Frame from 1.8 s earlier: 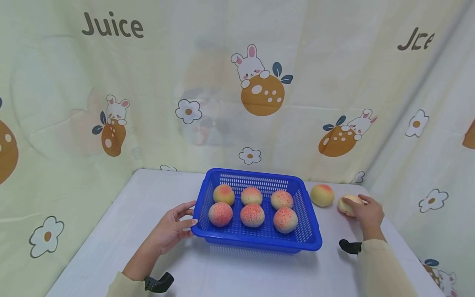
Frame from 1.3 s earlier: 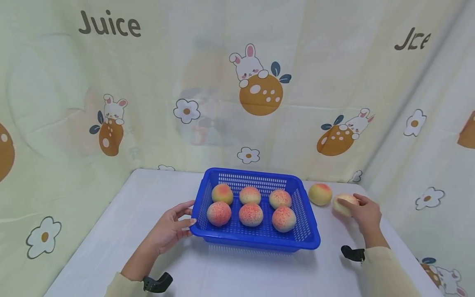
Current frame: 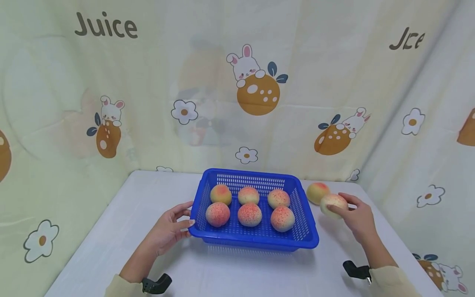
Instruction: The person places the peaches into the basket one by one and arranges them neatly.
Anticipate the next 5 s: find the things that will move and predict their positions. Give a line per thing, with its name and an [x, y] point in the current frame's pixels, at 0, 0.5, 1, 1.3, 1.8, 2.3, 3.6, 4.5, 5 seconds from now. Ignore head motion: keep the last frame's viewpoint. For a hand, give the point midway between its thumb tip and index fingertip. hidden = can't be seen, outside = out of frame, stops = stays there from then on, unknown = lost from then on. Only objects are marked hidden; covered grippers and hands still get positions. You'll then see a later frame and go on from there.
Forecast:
pale pink-speckled peach: [334, 206] [333, 209] [330, 210] [328, 210] [321, 210] [311, 209] [282, 211] [273, 206] [265, 210]
right hand: [338, 196] [337, 199] [334, 200] [333, 200] [327, 200] [317, 200] [287, 202] [279, 198] [269, 201]

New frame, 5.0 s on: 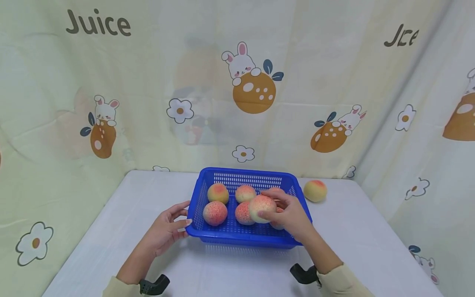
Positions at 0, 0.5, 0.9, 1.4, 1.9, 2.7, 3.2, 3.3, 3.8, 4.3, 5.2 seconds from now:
pale pink-speckled peach: [262, 209] [254, 213] [249, 215] [243, 218] [237, 220] [234, 223] [234, 224] stops
right hand: [267, 200] [258, 203] [253, 206] [246, 209] [241, 212] [238, 216] [238, 216] [237, 217] [236, 215] [236, 216] [253, 210]

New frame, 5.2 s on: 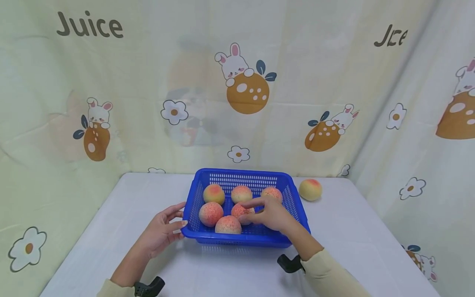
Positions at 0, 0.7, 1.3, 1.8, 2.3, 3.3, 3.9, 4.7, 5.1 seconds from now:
right hand: [249, 209] [281, 191] [307, 176] [318, 171] [317, 176] [315, 181] [316, 183] [318, 185] [318, 189]

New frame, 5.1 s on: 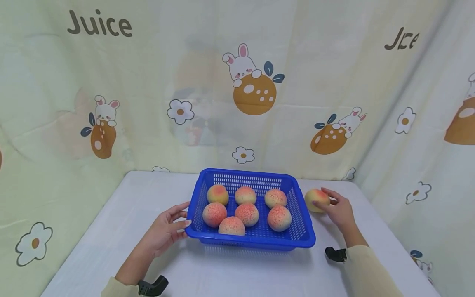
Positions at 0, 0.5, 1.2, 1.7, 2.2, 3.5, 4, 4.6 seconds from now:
yellow peach with red blush: [317, 200] [319, 203] [324, 202] [324, 205] [318, 208] [286, 214] [277, 217] [271, 220]
right hand: [322, 192] [325, 194] [331, 194] [332, 196] [325, 198] [291, 205] [283, 209] [275, 212]

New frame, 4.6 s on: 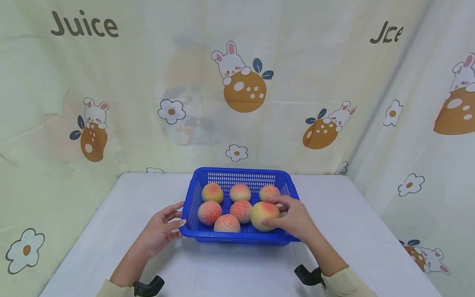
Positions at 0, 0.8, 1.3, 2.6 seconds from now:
yellow peach with red blush: [265, 216] [261, 222] [260, 223] [257, 225]
right hand: [269, 207] [265, 214] [264, 217] [263, 219]

